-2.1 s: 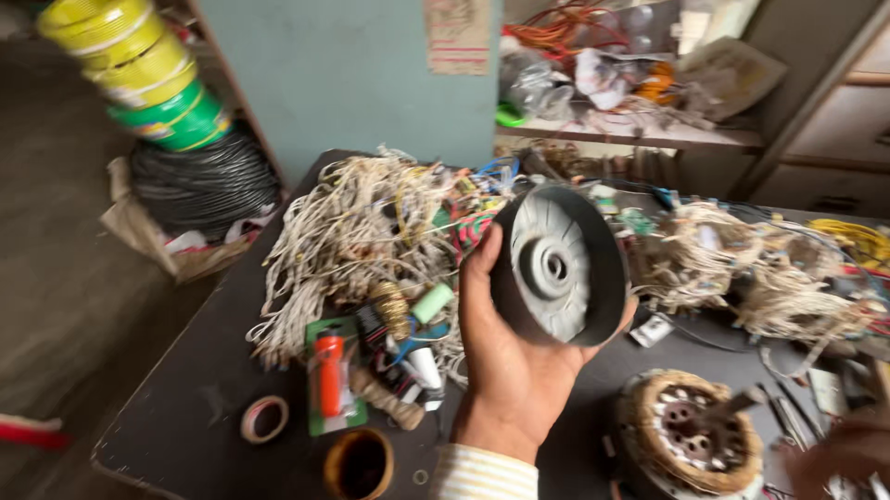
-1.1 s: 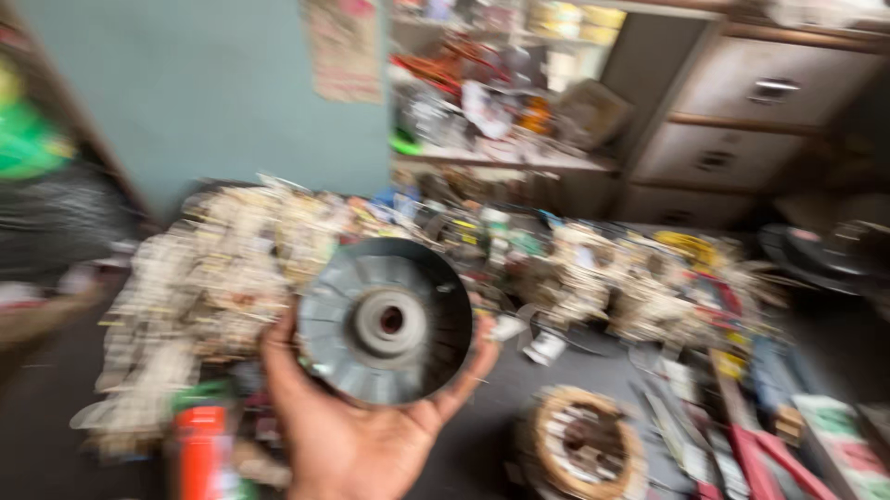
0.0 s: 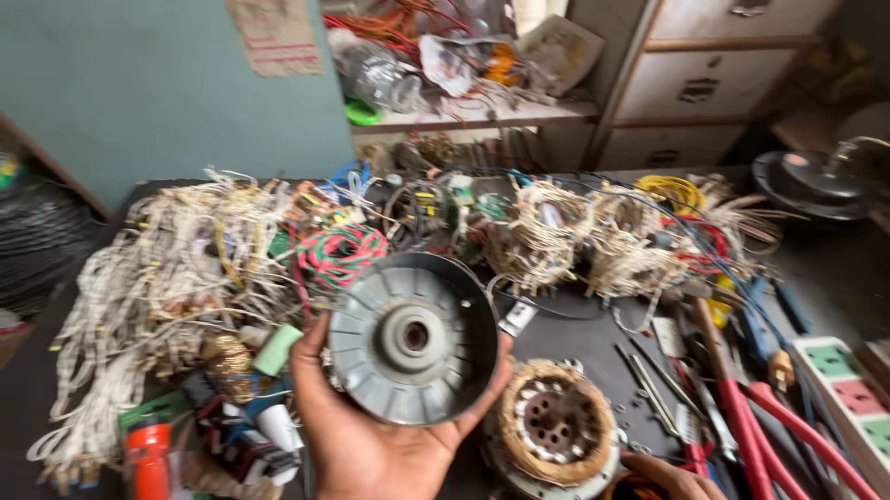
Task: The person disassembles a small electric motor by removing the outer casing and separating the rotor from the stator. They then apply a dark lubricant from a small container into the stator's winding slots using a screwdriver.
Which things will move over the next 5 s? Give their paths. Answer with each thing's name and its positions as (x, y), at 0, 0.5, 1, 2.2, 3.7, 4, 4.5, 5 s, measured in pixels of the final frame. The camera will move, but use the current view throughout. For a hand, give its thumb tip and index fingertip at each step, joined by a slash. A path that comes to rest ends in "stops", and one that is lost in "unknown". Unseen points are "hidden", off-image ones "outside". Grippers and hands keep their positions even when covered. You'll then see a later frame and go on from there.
grey round motor end cover: (413, 337) (413, 345) (406, 339) (410, 344) (403, 339) (396, 341) stops
metal rotor with shaft: (553, 421) (553, 421) (553, 421) (553, 421) (561, 433) (556, 436) (557, 438) (563, 436)
small orange grease jar: (637, 489) (635, 491) outside outside stops
left hand: (318, 314)/(413, 273) (317, 323)/(415, 275) (309, 324)/(397, 279) (312, 328)/(398, 282) (299, 326)/(386, 282) (294, 329)/(379, 282) stops
right hand: (631, 477)/(618, 458) (647, 478)/(645, 471) outside/(608, 427) (571, 492)/(568, 448) (564, 444)/(556, 418) (572, 437)/(573, 428) (572, 438)/(588, 429) (585, 451)/(554, 406)

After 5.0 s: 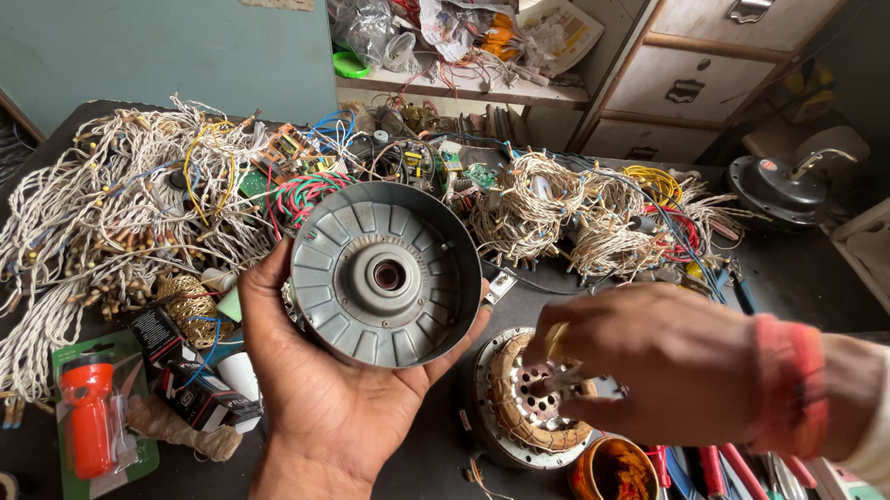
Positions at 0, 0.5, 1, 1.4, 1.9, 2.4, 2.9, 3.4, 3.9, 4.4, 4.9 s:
grey round motor end cover: (385, 275) (395, 315) (390, 351) (369, 382) (379, 381) stops
metal rotor with shaft: (545, 389) (547, 379) (544, 380) (541, 374) (540, 387) (543, 384) (552, 382) (619, 306) (622, 322) (606, 331) (545, 328)
left hand: (274, 253)/(374, 214) (301, 281)/(382, 274) (324, 288)/(375, 306) (338, 317)/(332, 331) (474, 360)/(375, 288) (553, 468)/(491, 312) (550, 472)/(487, 320) (555, 465)/(486, 315) (527, 436)/(480, 304) (686, 434)/(539, 235) (632, 345)/(544, 252)
right hand: (566, 403)/(540, 359) (574, 374)/(598, 301) (554, 396)/(589, 311) (554, 396)/(575, 319) (559, 380)/(545, 360) (567, 368)/(554, 344) (586, 347)/(570, 326) (743, 188)/(687, 212) (719, 230)/(672, 243) (646, 259)/(599, 277) (642, 291)/(575, 317)

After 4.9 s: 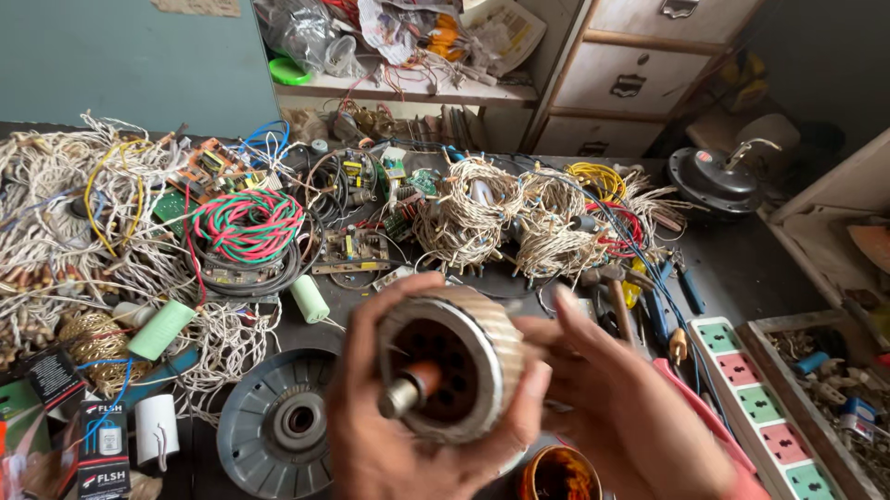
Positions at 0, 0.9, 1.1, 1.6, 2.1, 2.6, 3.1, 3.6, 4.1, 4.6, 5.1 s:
metal rotor with shaft: (448, 364) (395, 380) (341, 367) (305, 359) (162, 391) outside outside (191, 493) (172, 496) hidden hidden
small orange grease jar: (560, 475) (560, 475) (560, 475) (560, 475) (560, 475) (560, 475) (560, 475) (560, 475) (561, 483) (566, 484) (608, 417)
left hand: (536, 379)/(441, 282) (465, 400)/(402, 335) (411, 385)/(367, 338) (324, 353)/(335, 350) (215, 421)/(201, 361) outside/(182, 489) outside/(152, 481) outside/(134, 469) outside/(89, 478) (347, 323)/(307, 293) (486, 329)/(504, 341)
right hand: (560, 308)/(499, 338) (583, 467)/(576, 467) (578, 461)/(575, 457) (566, 454)/(572, 436) (573, 466)/(565, 456) (566, 427)/(565, 405) (570, 431)/(562, 417) (575, 454)/(563, 442) (577, 471)/(580, 479) (581, 474)/(582, 467) (661, 405)/(675, 345)

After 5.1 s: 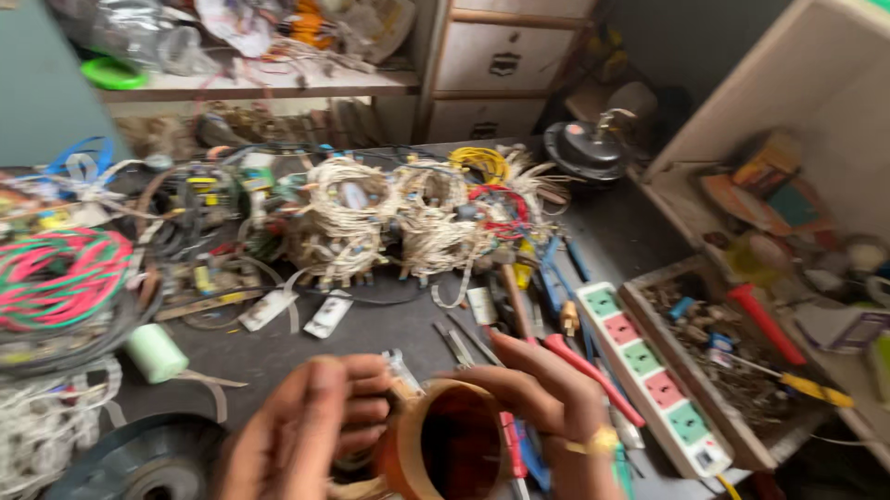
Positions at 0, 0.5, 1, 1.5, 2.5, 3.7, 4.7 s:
small orange grease jar: (448, 442) (280, 442) (241, 430) (274, 434) (276, 434) (264, 434) (215, 428)
red-handled screwdriver: (513, 451) (513, 451) (513, 451) (486, 427) (430, 378) (395, 347) (362, 390)
left hand: (322, 366)/(357, 370) (253, 362)/(309, 372) (177, 375)/(272, 373) (197, 380)/(271, 357) (198, 383)/(268, 337) (179, 379)/(248, 337) (120, 397)/(182, 357)
right hand: (497, 417)/(515, 346) (515, 415)/(536, 337) (524, 464)/(523, 416) (529, 426)/(543, 349) (454, 334)/(416, 353) (453, 321)/(448, 312) (388, 389)/(395, 353)

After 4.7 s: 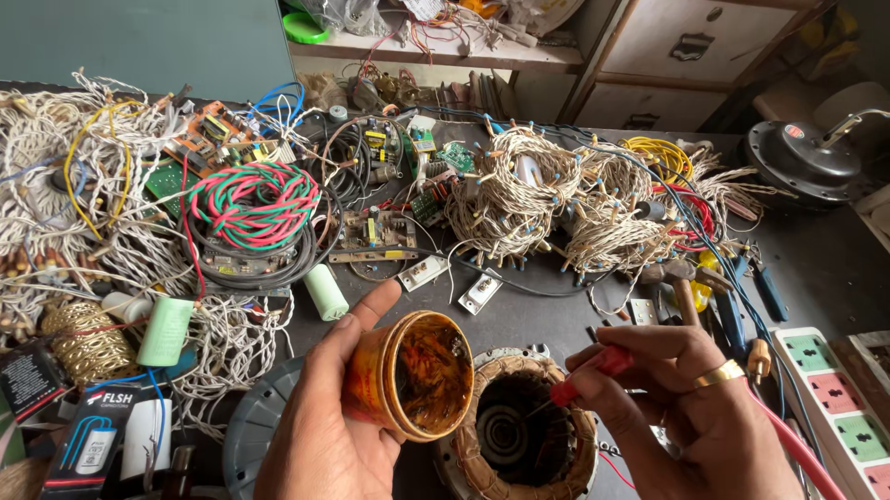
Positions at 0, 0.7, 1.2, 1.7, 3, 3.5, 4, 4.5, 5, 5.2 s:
small orange grease jar: (410, 375) (420, 383) (436, 384) (445, 367) stops
red-handled screwdriver: (581, 382) (565, 391) (555, 399) (552, 398) (544, 418) (546, 409) (553, 414) (543, 425) (559, 405) (552, 406)
left hand: (345, 323)/(386, 298) (352, 328)/(402, 296) (368, 329)/(418, 297) (378, 330)/(429, 299) (379, 329)/(430, 299) (378, 330)/(431, 298) stops
right hand: (592, 386)/(602, 348) (573, 407)/(577, 364) (572, 419)/(563, 371) (571, 424)/(562, 363) (566, 444)/(538, 388) (564, 436)/(544, 380) (570, 443)/(544, 389) (562, 448)/(534, 396) (579, 433)/(561, 378) (574, 435)/(553, 378)

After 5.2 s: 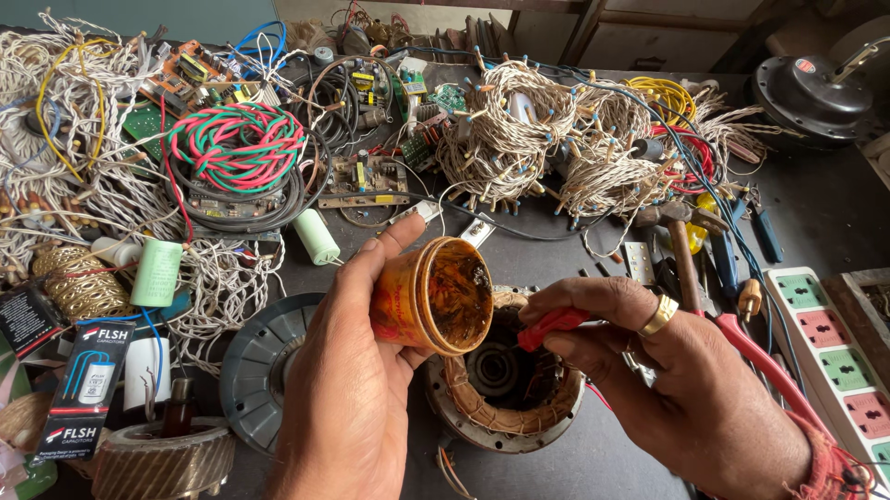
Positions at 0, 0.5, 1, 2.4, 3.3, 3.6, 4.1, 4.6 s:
red-handled screwdriver: (545, 328) (543, 347) (545, 354) (552, 334) (550, 345) (551, 342) (551, 347) (567, 342)
right hand: (566, 354)/(546, 300) (563, 368)/(538, 322) (564, 376)/(533, 340) (577, 358)/(549, 313) (575, 370)/(541, 332) (578, 367)/(545, 324) (572, 367)/(548, 331) (592, 363)/(559, 326)

